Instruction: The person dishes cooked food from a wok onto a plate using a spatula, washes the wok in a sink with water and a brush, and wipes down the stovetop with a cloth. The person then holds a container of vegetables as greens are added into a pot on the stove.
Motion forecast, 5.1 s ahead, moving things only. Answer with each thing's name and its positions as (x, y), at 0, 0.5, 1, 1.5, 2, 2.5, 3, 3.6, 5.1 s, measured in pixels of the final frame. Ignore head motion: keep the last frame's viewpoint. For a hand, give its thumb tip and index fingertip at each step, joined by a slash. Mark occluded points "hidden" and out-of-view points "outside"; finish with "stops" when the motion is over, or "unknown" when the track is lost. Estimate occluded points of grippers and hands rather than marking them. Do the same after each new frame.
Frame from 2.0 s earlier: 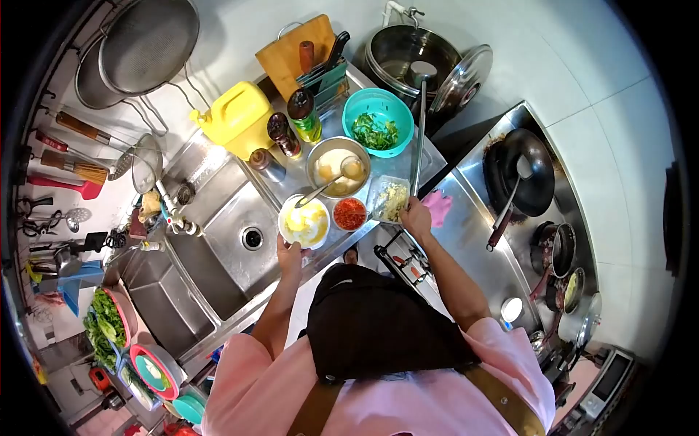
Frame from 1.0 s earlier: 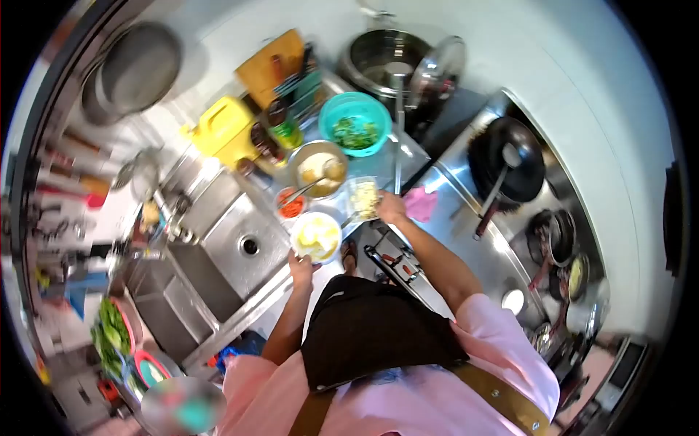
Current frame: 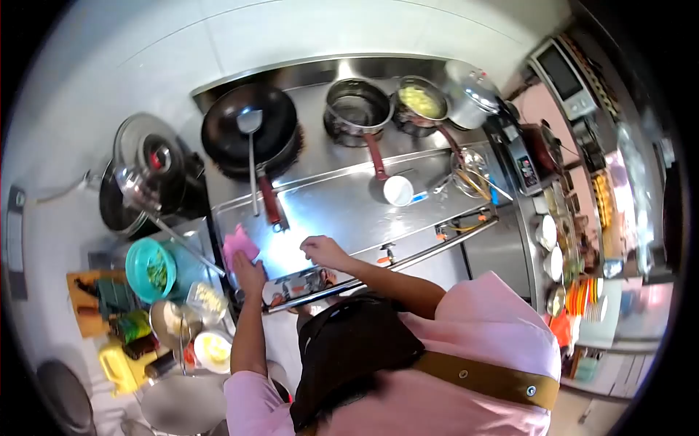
pink cleaning cloth: (239, 246) (256, 263) (204, 270) (188, 235) (158, 192) (196, 75) (276, 93) (239, 100) (209, 165)
black wok with red handle: (249, 126) (249, 126) (249, 126) (249, 126) (252, 130) (276, 156) (276, 154) (274, 154) (270, 144)
metal spatula: (251, 150) (251, 150) (251, 150) (251, 150) (256, 153) (282, 182) (281, 179) (281, 178) (271, 169)
left hand: (258, 261)/(242, 249) (255, 268)/(256, 269) (199, 278)/(199, 271) (184, 237)/(180, 235) (153, 194)/(154, 189) (194, 84)/(195, 75) (274, 90)/(276, 92) (226, 105)/(233, 106) (208, 170)/(210, 165)
right hand: (305, 247)/(302, 248) (289, 191)/(285, 206) (280, 302)/(275, 302) (295, 218)/(289, 233) (271, 210)/(276, 212) (314, 246)/(317, 248) (308, 245)/(312, 248) (312, 248)/(314, 249) (311, 231)/(312, 233)

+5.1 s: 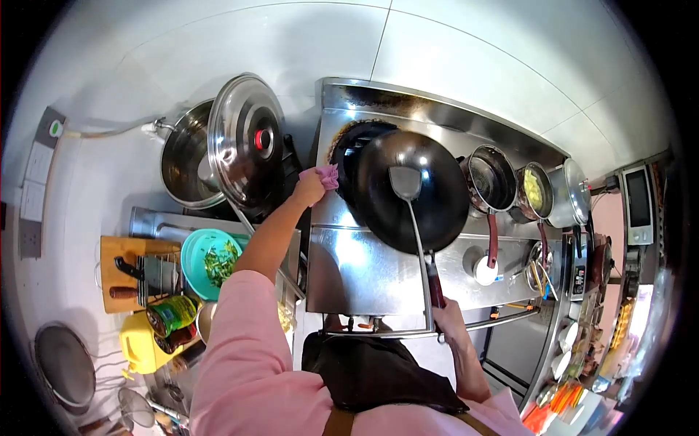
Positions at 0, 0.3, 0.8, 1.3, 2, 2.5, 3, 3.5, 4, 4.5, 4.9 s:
pink cleaning cloth: (328, 177) (335, 197) (348, 212) (355, 218) (363, 270) (319, 403) outside outside outside outside outside
black wok with red handle: (412, 192) (398, 162) (389, 162) (387, 160) (385, 158) (383, 152) stops
metal spatula: (417, 233) (408, 199) (395, 192) (395, 191) (392, 190) stops
left hand: (325, 182)/(326, 176) (334, 202)/(336, 194) (367, 223)/(354, 210) (368, 226)/(362, 217) (359, 269)/(352, 263) (319, 411)/(314, 405) outside outside outside outside outside
right hand: (430, 307)/(430, 309) (429, 269)/(430, 275) (420, 261)/(424, 261) (419, 260)/(424, 261) (413, 259)/(415, 261) (416, 260)/(409, 265) (393, 340)/(397, 347) (364, 407)/(367, 401) (383, 408)/(385, 402) (383, 412)/(386, 404) (386, 414)/(390, 407)

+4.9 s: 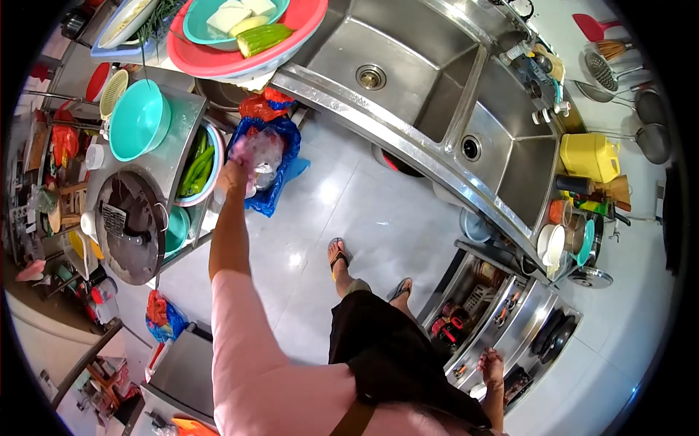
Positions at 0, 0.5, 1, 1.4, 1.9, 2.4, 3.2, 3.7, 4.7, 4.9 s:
pink cleaning cloth: (245, 158) (258, 172) (500, 261) (546, 332) (535, 311) (537, 339) (512, 356) (464, 402) (509, 367) (490, 381)
left hand: (240, 157)/(232, 164) (252, 164)/(249, 169) (498, 272)/(500, 251) (551, 328)/(548, 326) (528, 314)/(536, 314) (531, 349)/(535, 346) (508, 357)/(511, 359) (461, 401)/(458, 408) (506, 367)/(505, 373) (486, 381)/(485, 386)
right hand: (494, 347)/(487, 347) (494, 344)/(489, 344) (491, 351)/(487, 350) (489, 378)/(484, 375) (463, 386)/(458, 382) (449, 400)/(445, 396) (458, 404)/(454, 398) (430, 418)/(426, 413) (462, 407)/(459, 403) (474, 402)/(466, 407)

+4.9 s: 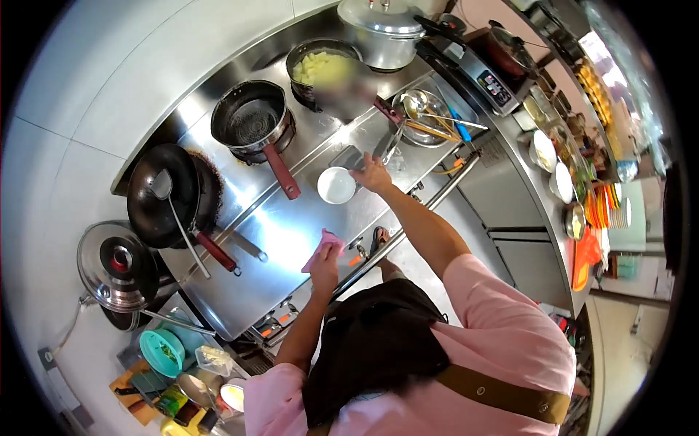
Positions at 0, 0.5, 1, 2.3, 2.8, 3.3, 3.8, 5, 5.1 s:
pink cleaning cloth: (327, 246) (367, 193) (352, 136) (349, 158) (377, 98) (357, 115) (374, 133) (279, 253) (281, 243)
small white cup: (336, 185) (301, 215) (295, 222) (295, 222) (295, 222) (295, 222) (295, 222) (290, 222) (295, 212)
small digital scale with blue display: (353, 167) (316, 200) (306, 208) (306, 208) (306, 208) (306, 208) (306, 208) (311, 203) (317, 192)
metal skimmer ladle: (395, 137) (395, 137) (404, 133) (431, 131) (433, 130) (438, 130) (434, 132) (433, 153) (433, 153)
left hand: (335, 257)/(339, 244) (376, 204)/(369, 191) (358, 139)/(354, 131) (345, 157)/(341, 153) (388, 105)/(389, 93) (376, 114)/(375, 107) (384, 133)/(379, 126) (287, 249)/(279, 244) (289, 239)/(280, 233)
right hand: (351, 174)/(363, 157) (314, 200)/(328, 176) (390, 151)/(399, 151) (432, 151)/(433, 152) (440, 148)/(437, 145) (448, 147)/(444, 143) (441, 150)/(438, 149) (461, 253)/(462, 242) (465, 251)/(465, 241)

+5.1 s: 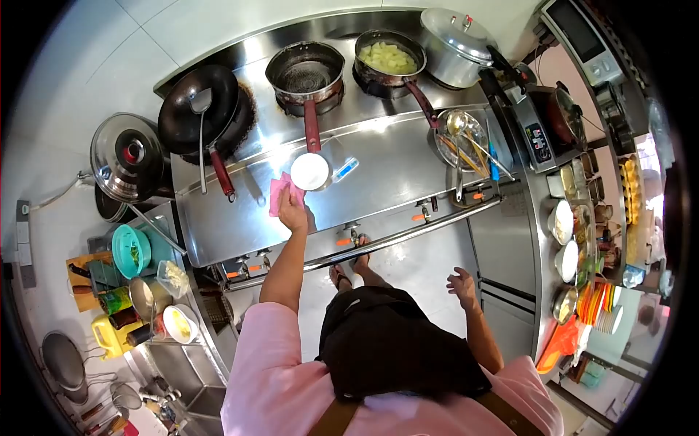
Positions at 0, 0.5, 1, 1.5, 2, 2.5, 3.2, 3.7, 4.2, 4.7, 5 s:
pink cleaning cloth: (284, 193) (268, 167) (261, 145) (315, 128) (180, 162) (233, 199) (218, 251) (314, 220) (198, 240) stops
small white cup: (309, 171) (377, 143) stops
small digital scale with blue display: (336, 163) (401, 146) stops
left hand: (293, 192)/(287, 185) (262, 161)/(258, 154) (265, 145)/(267, 139) (314, 134)/(316, 127) (170, 165)/(169, 156) (222, 204)/(227, 198) (219, 256)/(211, 248) (298, 233)/(298, 226) (254, 285)/(239, 277) (265, 417)/(269, 418) (211, 430)/(218, 427)
right hand: (451, 278)/(455, 269) (445, 257)/(446, 251) (434, 248)/(436, 242) (416, 267)/(418, 261) (381, 261)/(386, 256) (378, 267)/(383, 260) (403, 263)/(404, 255) (415, 259)/(413, 251) (374, 262)/(371, 253) (250, 337)/(244, 329) (216, 391)/(213, 385)

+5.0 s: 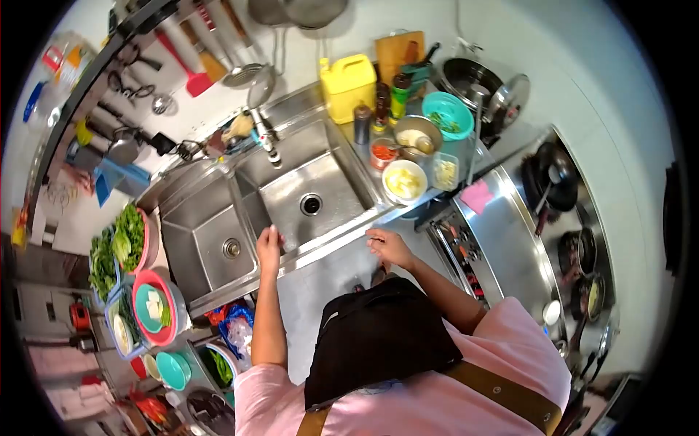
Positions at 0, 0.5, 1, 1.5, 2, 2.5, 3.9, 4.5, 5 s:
left hand: (272, 226)/(279, 236) (282, 125)/(287, 139) (297, 175)/(297, 174) (295, 172)/(299, 172) (290, 180)/(295, 174) (274, 205)/(273, 206) (271, 225)/(268, 215) (322, 409)/(317, 408) outside
right hand: (370, 243)/(367, 234) (305, 177)/(303, 180) (285, 169)/(282, 172) (275, 186)/(277, 187) (294, 174)/(292, 173) (259, 143)/(267, 144) (285, 278)/(285, 276) (285, 328)/(285, 321) outside

